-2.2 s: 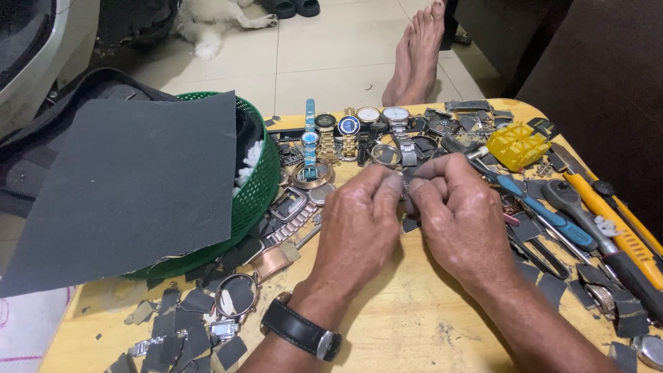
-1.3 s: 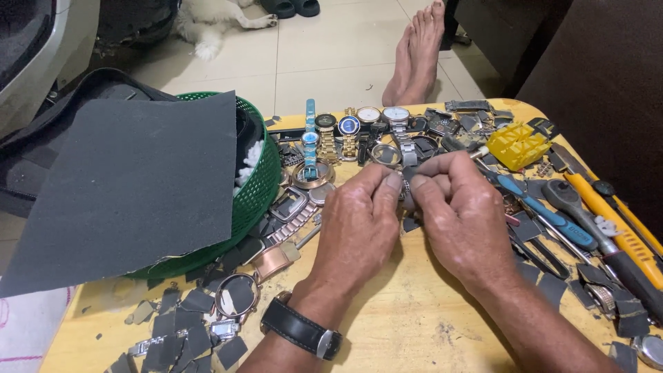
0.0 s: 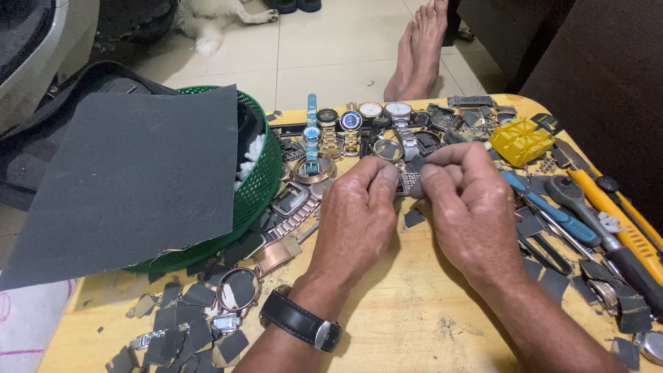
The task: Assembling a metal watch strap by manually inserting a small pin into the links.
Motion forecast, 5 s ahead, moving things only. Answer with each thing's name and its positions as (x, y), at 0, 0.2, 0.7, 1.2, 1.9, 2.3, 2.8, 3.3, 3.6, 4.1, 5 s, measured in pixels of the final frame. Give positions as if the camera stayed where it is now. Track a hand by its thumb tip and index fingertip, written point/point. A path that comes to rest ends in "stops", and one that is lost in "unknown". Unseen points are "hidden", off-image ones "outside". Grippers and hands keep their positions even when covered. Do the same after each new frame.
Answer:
left hand: (388, 176)/(402, 187) (400, 181)/(407, 196) (398, 176)/(412, 194) (395, 178)/(410, 195) (399, 179)/(405, 197) (394, 172)/(404, 189) (402, 179)/(406, 199) (404, 183)/(410, 206) (402, 186)/(415, 192) (394, 180)/(413, 185) (390, 172)/(410, 185)
right hand: (429, 176)/(430, 165) (422, 175)/(419, 168) (426, 180)/(418, 170) (426, 181)/(418, 170) (424, 176)/(418, 171) (427, 177)/(420, 172) (426, 176)/(420, 168) (424, 178)/(418, 169) (422, 179)/(417, 170) (420, 180)/(412, 169) (422, 178)/(416, 164)

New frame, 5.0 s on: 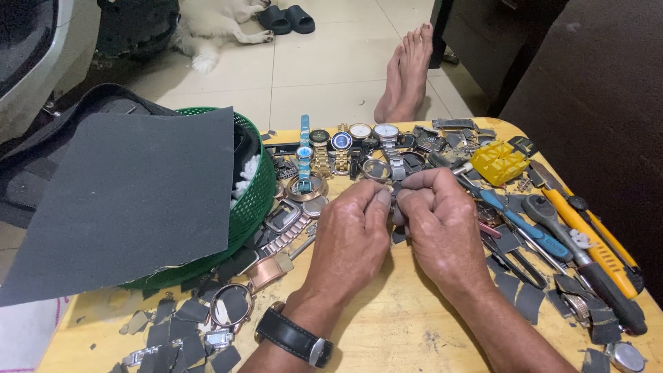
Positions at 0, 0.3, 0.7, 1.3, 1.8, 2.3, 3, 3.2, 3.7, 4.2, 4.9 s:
left hand: (377, 195)/(396, 206) (369, 196)/(394, 203) (376, 197)/(397, 201) (382, 199)/(401, 200) (384, 196)/(402, 211) (384, 196)/(402, 209) (377, 190)/(396, 209) (376, 193)/(399, 208) (383, 199)/(402, 208) (389, 201)/(408, 205) (382, 197)/(402, 197)
right hand: (407, 200)/(402, 186) (412, 200)/(405, 187) (411, 189)/(399, 185) (408, 186)/(410, 189) (406, 186)/(408, 199) (405, 185)/(408, 198) (406, 190)/(413, 184) (397, 189)/(405, 183) (413, 182)/(419, 177) (414, 179)/(412, 174) (401, 183)/(398, 175)

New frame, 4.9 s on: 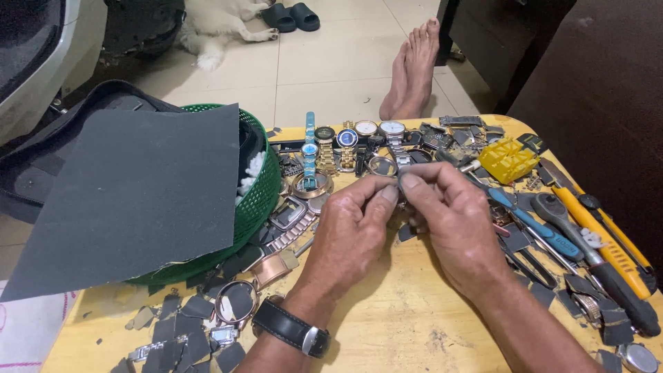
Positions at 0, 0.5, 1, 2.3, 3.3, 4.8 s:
left hand: (387, 192)/(407, 193) (388, 192)/(407, 190) (414, 200)/(423, 202) (387, 196)/(407, 202) (388, 195)/(410, 212) (396, 197)/(412, 197)
right hand: (406, 179)/(403, 171) (411, 171)/(397, 167) (421, 171)/(417, 174) (411, 179)/(411, 173) (423, 172)/(421, 170) (414, 178)/(422, 173)

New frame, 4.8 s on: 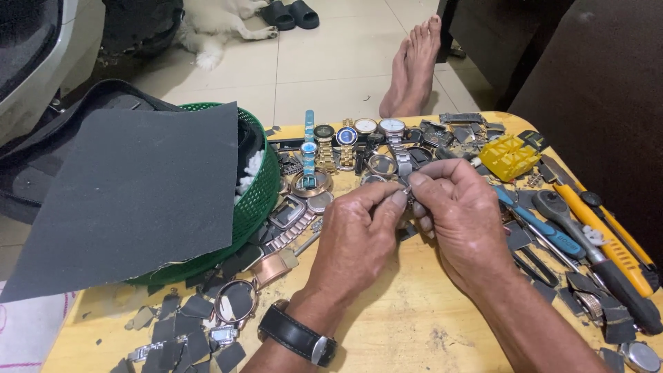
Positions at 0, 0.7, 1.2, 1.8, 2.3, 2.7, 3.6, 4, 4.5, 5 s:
small dark sandpaper piece: (408, 181) (408, 181) (407, 179) (408, 177) (401, 170) (424, 168) (397, 168) (404, 176) (417, 169) (401, 191)
left hand: (396, 197)/(412, 196) (391, 195)/(410, 196) (388, 191)/(411, 201) (394, 200)/(417, 208) (390, 193)/(411, 198) (389, 194)/(412, 204) (388, 192)/(410, 202) (390, 198)/(411, 207) (382, 186)/(403, 196) (388, 196)/(412, 202)
right hand: (414, 177)/(422, 172) (415, 176)/(423, 171) (414, 175)/(418, 171) (416, 170)/(419, 167) (413, 170)/(407, 171) (435, 158)/(427, 161) (405, 178)/(405, 164) (412, 174)/(415, 163) (426, 165)/(424, 155) (403, 184)/(402, 169)

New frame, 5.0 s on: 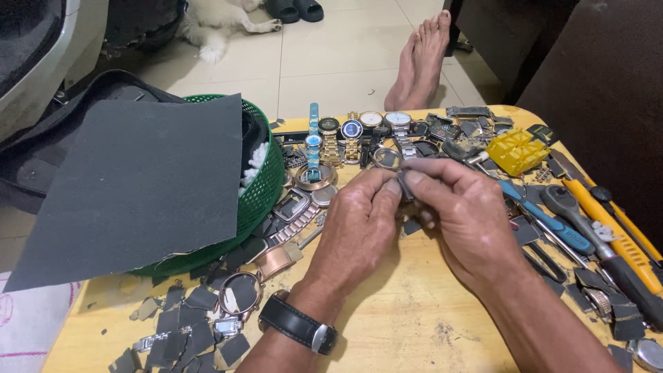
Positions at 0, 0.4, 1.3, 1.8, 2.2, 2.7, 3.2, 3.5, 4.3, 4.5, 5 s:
silver metal-link watch: (404, 192) (409, 191) (415, 183) (416, 187) (415, 181) (412, 186) (413, 190) (413, 192) (411, 188) stops
small dark sandpaper piece: (404, 183) (405, 163) (418, 160) (414, 163) (417, 166) (406, 166) stops
left hand: (392, 188)/(415, 195) (390, 187)/(414, 188) (395, 197)/(422, 188) (408, 194)/(427, 196) (405, 193)/(419, 202) (402, 191)/(417, 203) (401, 192)/(417, 207) (396, 193)/(414, 205) (390, 189)/(407, 203) (385, 186)/(405, 201) (387, 181)/(405, 198)
right hand: (407, 176)/(405, 161) (418, 163)/(413, 149) (428, 157)/(425, 150) (425, 157)/(423, 158) (425, 162)/(422, 160) (412, 163)/(415, 161) (417, 164)/(412, 170) (416, 167)/(413, 169) (420, 163)/(420, 168) (415, 167)/(413, 169) (414, 166)/(412, 165)

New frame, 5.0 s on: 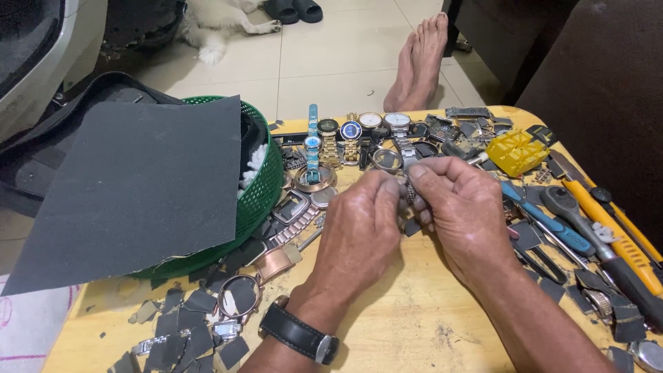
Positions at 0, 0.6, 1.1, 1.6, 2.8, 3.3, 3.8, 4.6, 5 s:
silver metal-link watch: (408, 191) (400, 191) (408, 194) (397, 191) (393, 183) (403, 194) stops
right hand: (415, 168)/(412, 167) (410, 168)/(408, 166) (412, 167)/(413, 162) (407, 175)/(399, 162) (404, 184)/(393, 173) (414, 184)/(400, 168) (420, 188)/(402, 169) (409, 186)/(397, 166) (406, 183)/(409, 163)

